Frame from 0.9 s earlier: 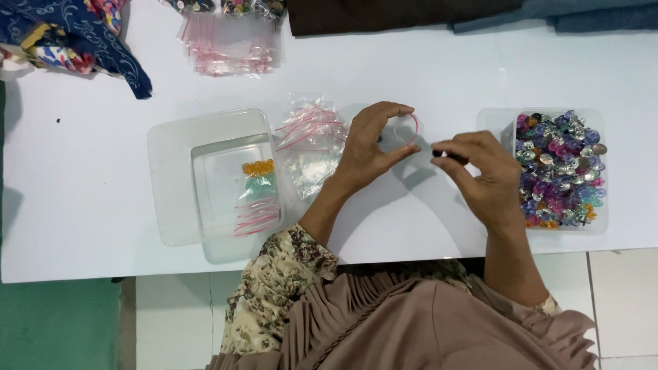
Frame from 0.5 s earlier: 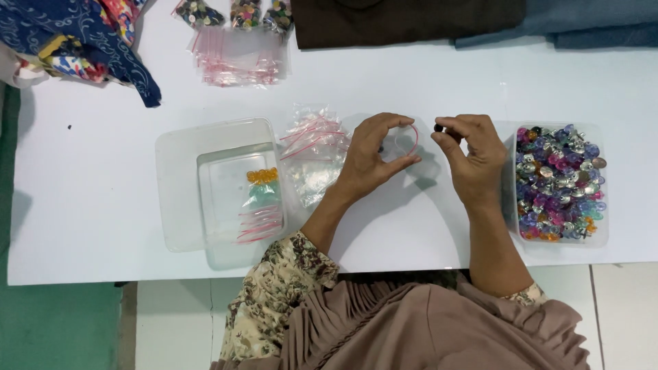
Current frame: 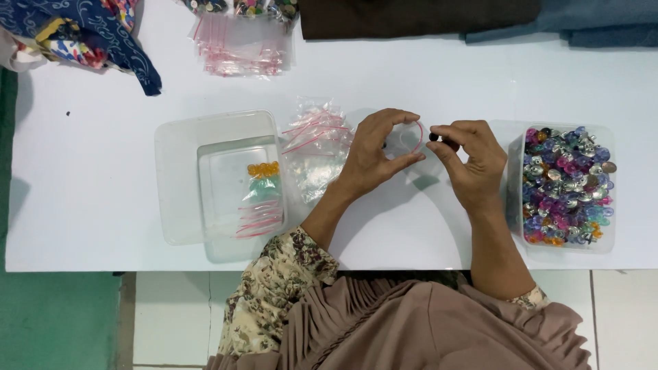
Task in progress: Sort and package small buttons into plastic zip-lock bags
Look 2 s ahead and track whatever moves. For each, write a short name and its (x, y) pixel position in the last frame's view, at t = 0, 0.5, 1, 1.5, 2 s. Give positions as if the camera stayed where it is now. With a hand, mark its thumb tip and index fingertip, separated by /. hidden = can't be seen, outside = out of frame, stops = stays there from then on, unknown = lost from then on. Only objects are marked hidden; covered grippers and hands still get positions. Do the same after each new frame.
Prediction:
bunch of black buttons: (443, 140) (449, 143) (426, 139) (401, 147) (395, 154)
left hand: (424, 152)/(417, 114) (424, 152)/(417, 114) (430, 158)/(424, 120) (406, 127)/(410, 100) (399, 120)/(420, 117)
right hand: (432, 139)/(435, 126) (431, 139)/(435, 125) (428, 143)/(431, 131) (441, 126)/(443, 111) (405, 157)/(411, 153)

